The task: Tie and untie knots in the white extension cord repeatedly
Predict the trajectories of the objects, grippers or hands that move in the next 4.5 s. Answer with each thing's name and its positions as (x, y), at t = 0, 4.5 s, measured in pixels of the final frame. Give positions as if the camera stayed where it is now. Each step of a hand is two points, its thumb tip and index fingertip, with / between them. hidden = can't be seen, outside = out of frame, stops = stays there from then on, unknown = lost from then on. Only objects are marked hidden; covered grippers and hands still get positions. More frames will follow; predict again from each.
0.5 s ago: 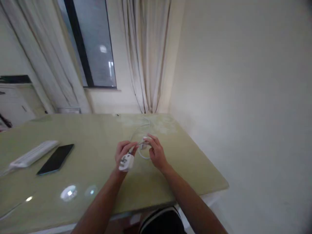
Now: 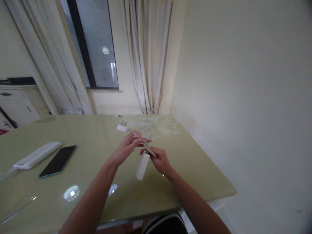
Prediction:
white extension cord: (143, 146) (134, 120)
left hand: (143, 138)/(140, 138) (96, 109)/(100, 113)
right hand: (149, 155)/(141, 155) (185, 98)/(185, 99)

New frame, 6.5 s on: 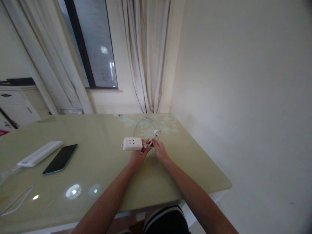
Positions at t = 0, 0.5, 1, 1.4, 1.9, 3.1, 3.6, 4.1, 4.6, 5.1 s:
white extension cord: (141, 136) (139, 144) (139, 145) (138, 137) (138, 138) (143, 142) (143, 135) (143, 128) (147, 135) (147, 140)
left hand: (150, 147)/(149, 141) (149, 148)/(149, 143) (149, 149)/(148, 145) (145, 143)/(147, 143) (129, 136)/(135, 140) (56, 133)/(65, 135) (58, 119)/(63, 124) (142, 131)/(145, 131) (146, 143)/(146, 139) (141, 142)/(144, 137)
right hand: (152, 138)/(147, 146) (150, 141)/(148, 142) (145, 148)/(143, 144) (149, 145)/(148, 143) (143, 149)/(143, 149) (201, 144)/(202, 146) (196, 113)/(196, 118) (151, 136)/(151, 141) (146, 142)/(148, 148) (143, 150)/(145, 155)

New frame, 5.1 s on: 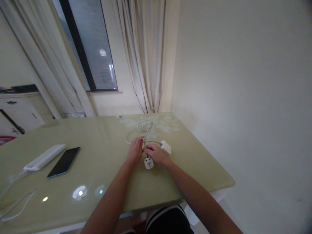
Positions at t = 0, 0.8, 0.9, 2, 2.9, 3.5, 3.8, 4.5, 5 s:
left hand: (142, 142)/(145, 137) (144, 146)/(147, 139) (144, 146)/(147, 138) (147, 146)/(151, 143) unknown
right hand: (143, 150)/(146, 155) (141, 149)/(141, 157) (141, 147)/(143, 158) (156, 136)/(153, 137) (149, 142)/(146, 139) (152, 138)/(150, 134) (157, 133)/(154, 132) stops

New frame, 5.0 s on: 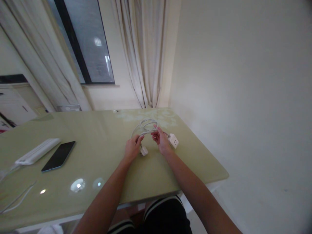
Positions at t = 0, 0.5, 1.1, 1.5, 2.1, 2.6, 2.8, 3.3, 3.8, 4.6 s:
left hand: (143, 136)/(142, 141) (143, 136)/(144, 139) (144, 137)/(145, 142) (144, 137)/(144, 144) (144, 140)/(145, 134) (148, 146)/(152, 143) (150, 147)/(154, 142) (144, 140)/(147, 140) (144, 138)/(146, 140) (146, 138)/(148, 141)
right hand: (157, 127)/(153, 126) (158, 127)/(154, 126) (158, 127)/(154, 126) (158, 127)/(154, 126) (159, 126)/(155, 126) (161, 126)/(157, 127) (163, 126)/(157, 127) (161, 128)/(159, 135) (161, 128)/(161, 137) (162, 127)/(163, 136)

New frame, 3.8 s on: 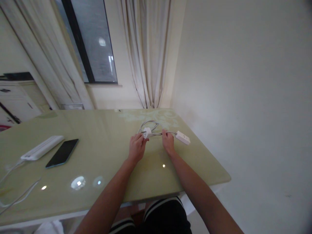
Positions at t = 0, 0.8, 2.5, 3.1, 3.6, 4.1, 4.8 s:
white extension cord: (155, 133) (154, 133) (146, 146) (144, 141) (147, 135) (145, 136) (147, 138)
left hand: (146, 138)/(148, 140) (148, 138)/(150, 141) (104, 153)/(110, 161) (99, 130)/(106, 135) (133, 129)/(137, 131) (128, 132)/(131, 131) (140, 136)/(140, 134)

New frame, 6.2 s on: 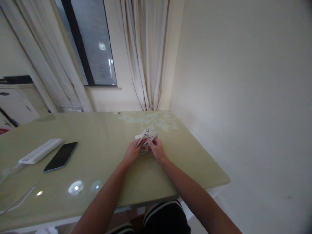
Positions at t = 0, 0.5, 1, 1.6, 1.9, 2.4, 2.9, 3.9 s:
white extension cord: (146, 139) (145, 138) (142, 137) (143, 137) (139, 137) (119, 132) (110, 129) (107, 132)
left hand: (145, 141)/(147, 141) (142, 139)/(143, 139) (123, 132)/(126, 135) (140, 139)/(140, 137) (148, 148)/(148, 140) (123, 138)/(126, 134) (116, 134)/(109, 127) (139, 140)/(141, 135)
right hand: (147, 140)/(146, 142) (149, 139)/(147, 142) (158, 133)/(155, 138) (151, 138)/(151, 141) (149, 141)/(146, 141) (147, 140)/(146, 139) (146, 142)/(144, 141) (141, 146)/(138, 145)

